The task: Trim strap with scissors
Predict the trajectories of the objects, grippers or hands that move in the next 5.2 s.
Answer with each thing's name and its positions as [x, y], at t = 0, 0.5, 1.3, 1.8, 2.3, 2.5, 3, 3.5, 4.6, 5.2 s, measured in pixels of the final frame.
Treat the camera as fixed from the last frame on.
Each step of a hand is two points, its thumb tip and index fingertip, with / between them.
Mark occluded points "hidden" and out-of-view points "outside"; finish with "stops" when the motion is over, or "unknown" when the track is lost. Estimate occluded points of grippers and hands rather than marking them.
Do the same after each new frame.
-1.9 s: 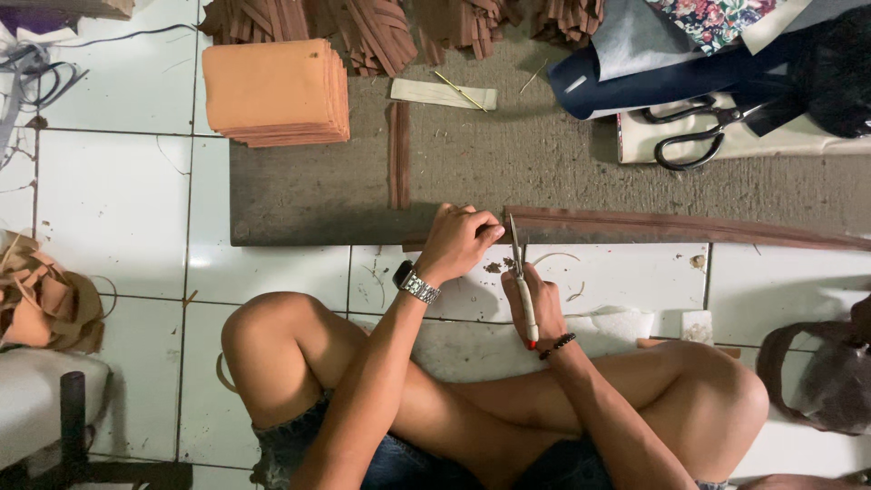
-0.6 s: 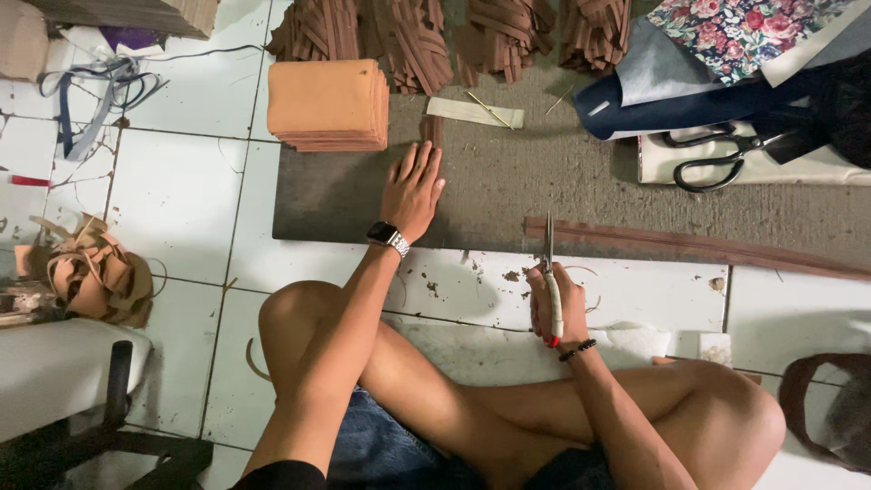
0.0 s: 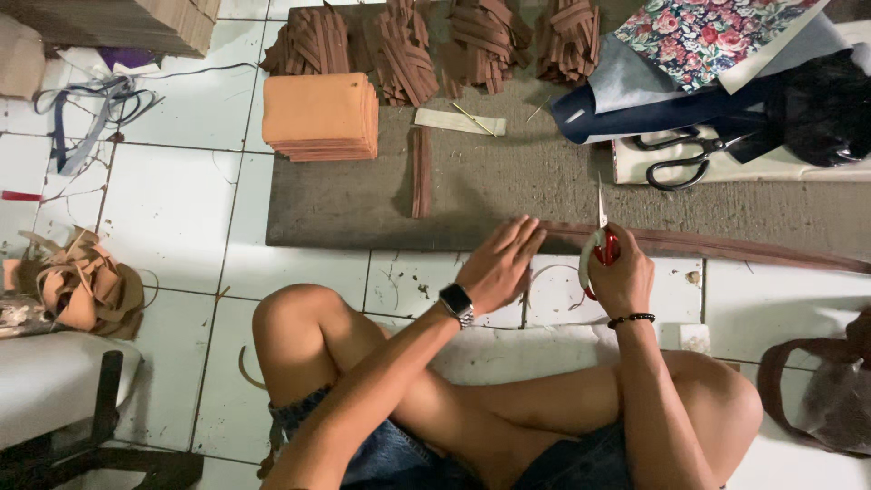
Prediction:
red and white scissors: [600, 242] [564, 180] [576, 180] stops
long brown zipper strap: [701, 246] [688, 254] [640, 264] [714, 251] [711, 242] [700, 246] [730, 231] [714, 247] [656, 252] [656, 252]
left hand: [527, 266]/[539, 231] [507, 278]/[511, 241] [489, 284]/[494, 243] [499, 282]/[504, 243] [482, 282]/[485, 248] [478, 287]/[479, 250] [496, 278]/[504, 241] [484, 283]/[493, 241] [473, 292]/[469, 243] [474, 292]/[469, 241]
right hand: [592, 254]/[606, 228] [586, 187]/[573, 168] [662, 266]/[672, 266] outside outside outside outside [565, 277]/[586, 238] [538, 280]/[562, 240] [547, 280]/[567, 241]

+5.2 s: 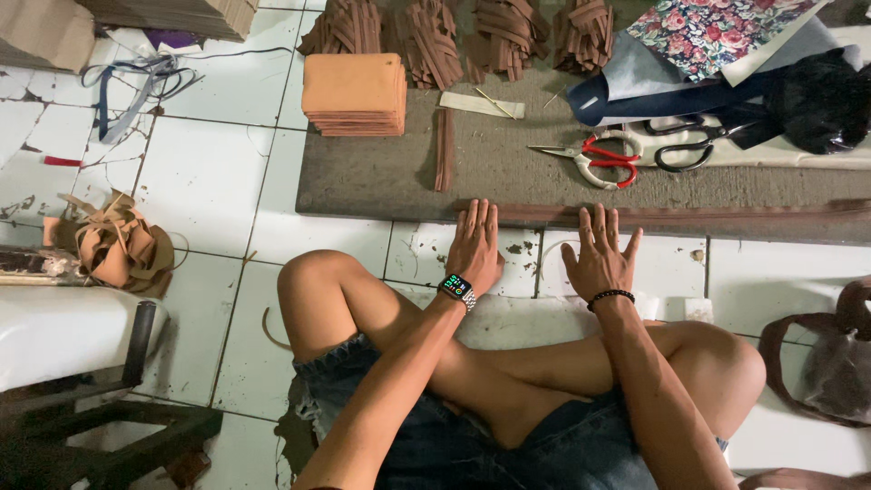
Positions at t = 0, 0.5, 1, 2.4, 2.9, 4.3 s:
red and white scissors: [591, 157] [591, 157] [591, 157] [591, 157] [591, 157] [552, 276]
left hand: [495, 257]/[493, 207] [492, 256]/[492, 207] [490, 254]/[492, 207] [497, 253]/[510, 208] stops
right hand: [564, 247]/[584, 211] [565, 248]/[585, 212] [564, 249]/[585, 213] [566, 256]/[586, 211] [590, 221]/[602, 192] [539, 262]/[547, 284]

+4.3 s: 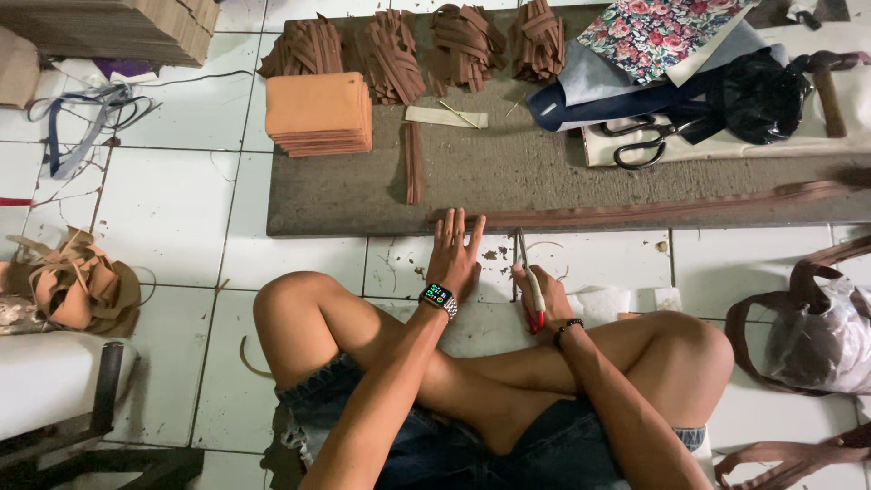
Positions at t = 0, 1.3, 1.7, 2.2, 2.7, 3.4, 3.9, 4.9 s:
red and white scissors: [528, 279] [527, 277] [525, 275] [527, 275] [526, 275] [522, 270] [519, 262] [515, 261]
left hand: [469, 253]/[482, 217] [467, 254]/[481, 217] [467, 254]/[481, 216] [466, 252]/[481, 216] [464, 250]/[481, 216] [490, 215]/[494, 199] [493, 203]/[488, 211] [495, 207]/[490, 216]
right hand: [514, 266]/[524, 287] [513, 263]/[522, 283] [510, 262]/[520, 280] [511, 259]/[522, 276] [508, 259]/[521, 274] [507, 268]/[520, 278] [503, 258]/[510, 267] [499, 254]/[509, 262]

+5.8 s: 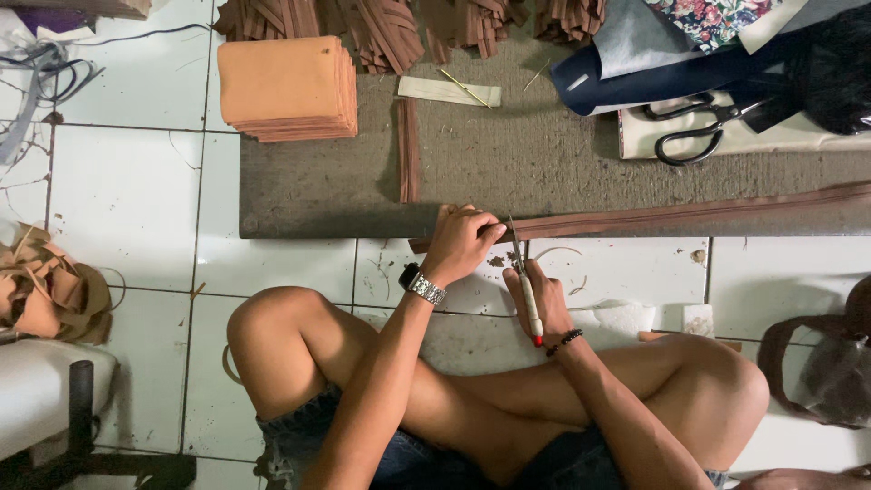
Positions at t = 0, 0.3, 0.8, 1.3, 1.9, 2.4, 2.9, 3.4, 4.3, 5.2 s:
red and white scissors: [524, 279] [523, 275] [526, 280] [556, 234] [588, 160] stops
long brown zipper strap: [667, 215] [665, 214] [692, 215] stops
short brown strap piece: hidden hidden [425, 244] [422, 243] [427, 239] [427, 247] [425, 251] [458, 249] hidden hidden
cream template strip: [449, 91] [449, 91] [449, 91] [449, 91] [449, 91] [444, 92] [461, 85] [511, 241] [458, 294] [453, 289]
left hand: [504, 226]/[499, 233] [503, 227]/[497, 233] [505, 228]/[500, 234] [498, 223]/[496, 228] [507, 227]/[501, 228] [504, 232]/[502, 235] [501, 236]/[499, 239] [456, 216]/[461, 214] [442, 265]/[442, 255] [441, 258]/[437, 249]
right hand: [508, 270]/[518, 282] [505, 271]/[516, 278] [512, 269]/[519, 281] [557, 247]/[561, 224] [507, 107]/[507, 87] [495, 107]/[495, 87] [513, 105]/[516, 99] [523, 287]/[520, 276] [484, 320]/[497, 300] [482, 324]/[475, 314]

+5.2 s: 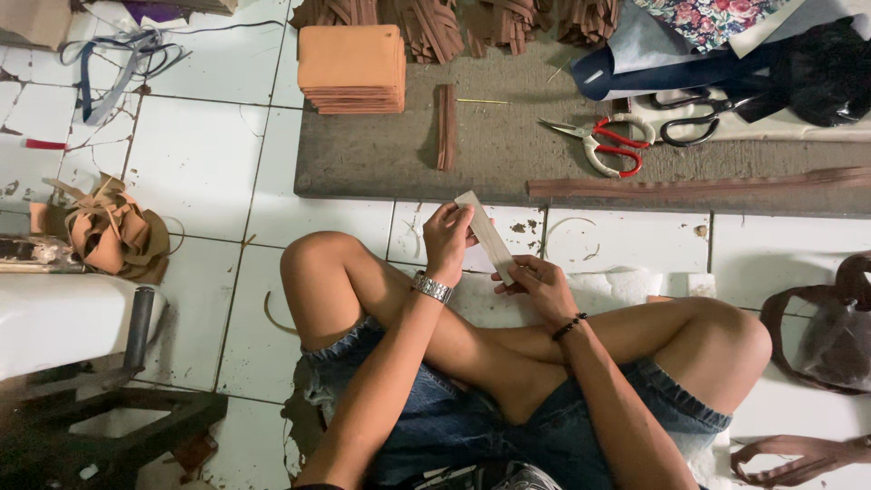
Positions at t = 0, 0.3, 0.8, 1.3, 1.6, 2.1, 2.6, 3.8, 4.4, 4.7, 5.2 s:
short brown strap piece: hidden hidden hidden hidden hidden hidden hidden [498, 208] [466, 150] [445, 116] [448, 119]
cream template strip: [486, 237] [487, 236] [487, 237] [488, 236] [488, 236] [488, 236] [490, 235] [520, 83] stops
left hand: [478, 205]/[473, 202] [479, 204]/[472, 201] [479, 204]/[473, 201] [478, 204]/[472, 200] [479, 205]/[472, 201] [475, 205]/[467, 201] [478, 205]/[467, 199] [475, 186]/[476, 185] [455, 115]/[451, 109] [432, 103]/[427, 72] [445, 134]/[448, 108]
right hand: [510, 268]/[503, 264] [510, 269]/[504, 261] [512, 268]/[504, 262] [512, 269]/[504, 262] [511, 270]/[502, 263] [512, 270]/[504, 262] [513, 267]/[504, 261] [572, 72]/[589, 64] [470, 186]/[459, 194] [449, 157]/[458, 161] [533, 236]/[533, 223]

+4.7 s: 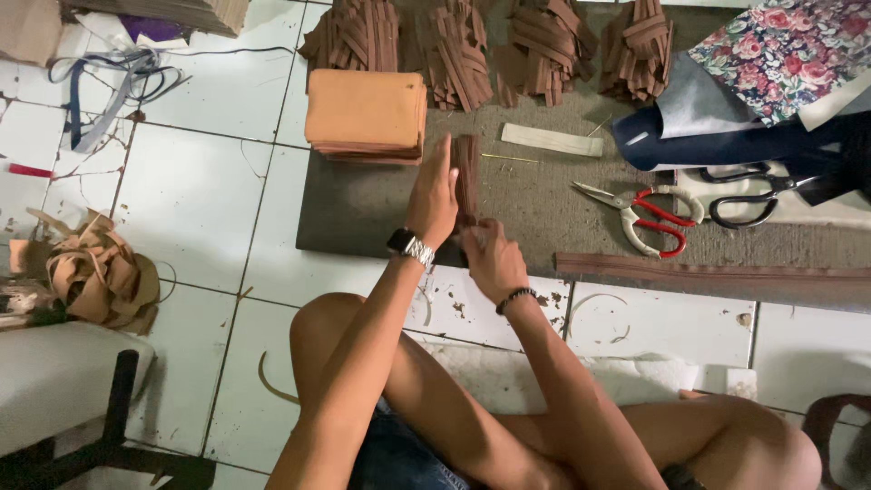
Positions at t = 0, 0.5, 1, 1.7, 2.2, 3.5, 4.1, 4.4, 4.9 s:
long brown zipper strap: [721, 278] [721, 278] [750, 277] [755, 280] [751, 288] [744, 292] stops
left hand: [453, 169]/[449, 136] [465, 196]/[469, 167] [527, 271]/[536, 247] [534, 308]/[549, 271] [538, 308]/[532, 265] [529, 305]/[530, 264] stops
right hand: [469, 232]/[477, 230] [558, 327]/[559, 309] [599, 301]/[620, 262] [589, 313]/[622, 266] [584, 318]/[613, 269] stops

